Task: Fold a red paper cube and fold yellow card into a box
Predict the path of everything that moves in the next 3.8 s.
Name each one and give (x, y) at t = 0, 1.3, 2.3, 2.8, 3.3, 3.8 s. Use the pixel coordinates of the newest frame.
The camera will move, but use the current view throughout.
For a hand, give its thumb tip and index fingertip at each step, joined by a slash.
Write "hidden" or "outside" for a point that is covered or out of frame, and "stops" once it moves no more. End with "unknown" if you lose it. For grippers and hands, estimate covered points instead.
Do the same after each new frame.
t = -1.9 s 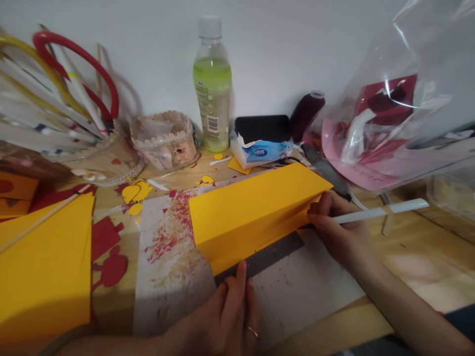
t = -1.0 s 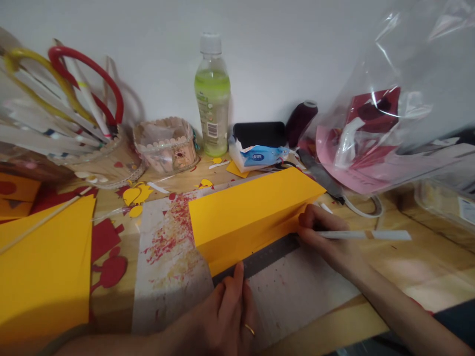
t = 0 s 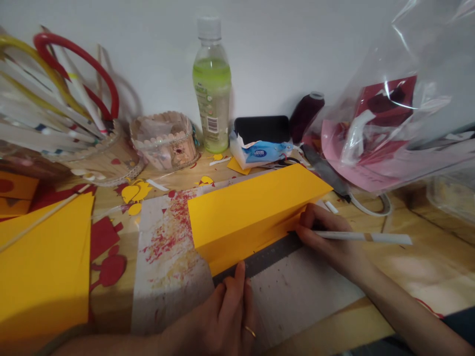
metal ruler: (258, 260) (258, 260) (273, 283) (266, 285) stops
white pen: (355, 236) (429, 234) (378, 241) outside outside hidden
small white pen cap: (331, 208) (331, 208) (340, 211) outside outside outside
left hand: (248, 308)/(250, 285) (246, 314)/(253, 288) outside/(256, 325) outside outside unknown
right hand: (297, 227)/(313, 236) (349, 204)/(369, 228) (361, 221)/(347, 213) outside unknown

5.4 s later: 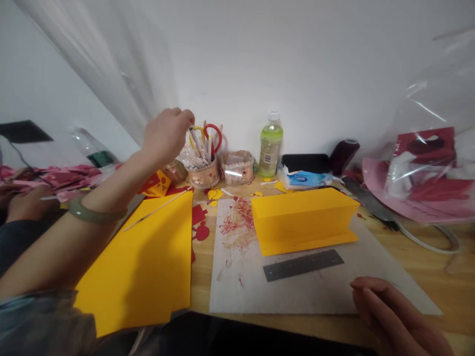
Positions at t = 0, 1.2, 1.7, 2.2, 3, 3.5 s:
folded yellow card: (304, 221) (304, 221) (304, 221) (307, 224) (294, 219) (294, 249)
metal ruler: (304, 264) (302, 266) (303, 281) (374, 343) (431, 267) (431, 267)
left hand: (190, 119)/(193, 124) (193, 142)/(196, 144) (257, 199)/(262, 193) (274, 221)/(299, 212) (250, 202)/(249, 185) (253, 251)/(266, 256)
right hand: (358, 295)/(350, 289) (319, 270)/(315, 265) (313, 312)/(304, 288) outside/(404, 355) (338, 288)/(315, 275) (367, 308)/(344, 300)

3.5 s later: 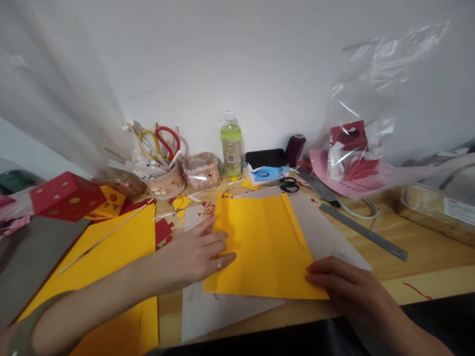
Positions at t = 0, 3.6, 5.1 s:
folded yellow card: (260, 245) (242, 243) (246, 245)
right hand: (323, 281)/(306, 280) (313, 256)/(301, 246) (313, 252)/(303, 241)

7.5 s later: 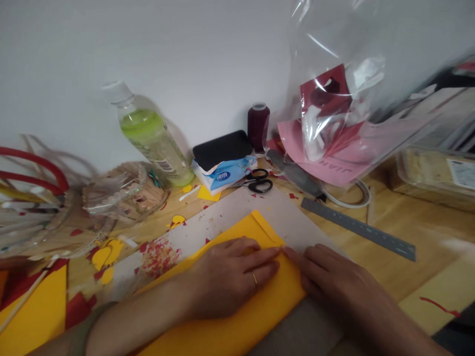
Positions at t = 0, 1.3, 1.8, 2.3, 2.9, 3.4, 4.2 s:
folded yellow card: (226, 302) (234, 267) (237, 259) (235, 264) (233, 268) (234, 287) (206, 329)
left hand: (263, 279)/(277, 264) (272, 271)/(280, 264) (266, 268)/(272, 268) (273, 265)/(278, 263) (269, 275)/(277, 266) (257, 278)/(275, 269) (260, 283)/(278, 269)

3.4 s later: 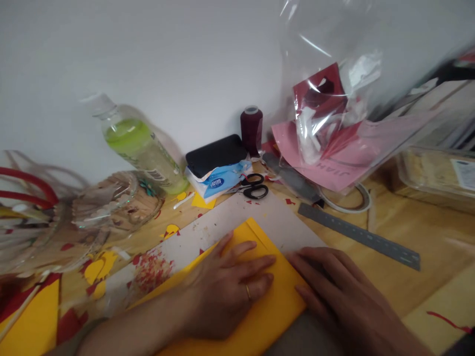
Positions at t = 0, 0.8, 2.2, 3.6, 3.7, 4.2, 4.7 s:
folded yellow card: (226, 302) (197, 349) (211, 284) (212, 285) (208, 289) (203, 299) (206, 287)
left hand: (251, 291)/(271, 281) (254, 297)/(273, 281) outside/(260, 315) outside outside outside outside
right hand: (302, 286)/(287, 264) outside/(272, 314) outside/(255, 299) outside outside (301, 335)/(279, 282) (304, 329)/(290, 271)

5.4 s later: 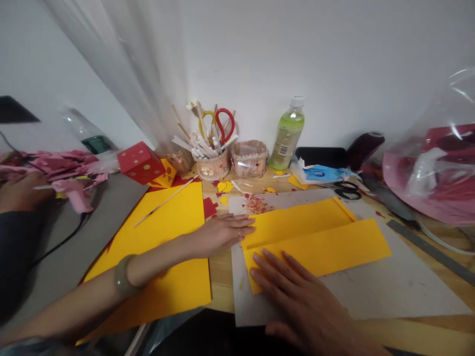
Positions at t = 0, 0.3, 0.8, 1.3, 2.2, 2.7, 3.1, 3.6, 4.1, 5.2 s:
folded yellow card: (315, 242) (312, 239) (308, 238) (309, 237) (298, 240) (297, 244) (293, 242) (303, 245) (298, 243) (277, 262)
metal ruler: (434, 253) (434, 253) (434, 253) (434, 253) (434, 253) (434, 253) (434, 253) (434, 253) (434, 253) (464, 273)
left hand: (243, 237)/(255, 230) (242, 238)/(254, 230) (241, 238)/(253, 229) (240, 239)/(253, 230) (240, 304)/(265, 290) (242, 307)/(263, 293) (243, 312)/(264, 292) (238, 324)/(263, 293) (235, 309)/(261, 302) (334, 251)/(335, 229)
right hand: (267, 332)/(250, 276) (262, 329)/(248, 269) (261, 328)/(250, 266) (259, 332)/(250, 265) (278, 316)/(273, 252) (331, 264)/(331, 230) (345, 258)/(341, 227) (305, 333)/(292, 278) (389, 280)/(370, 246) (457, 264)/(463, 273)

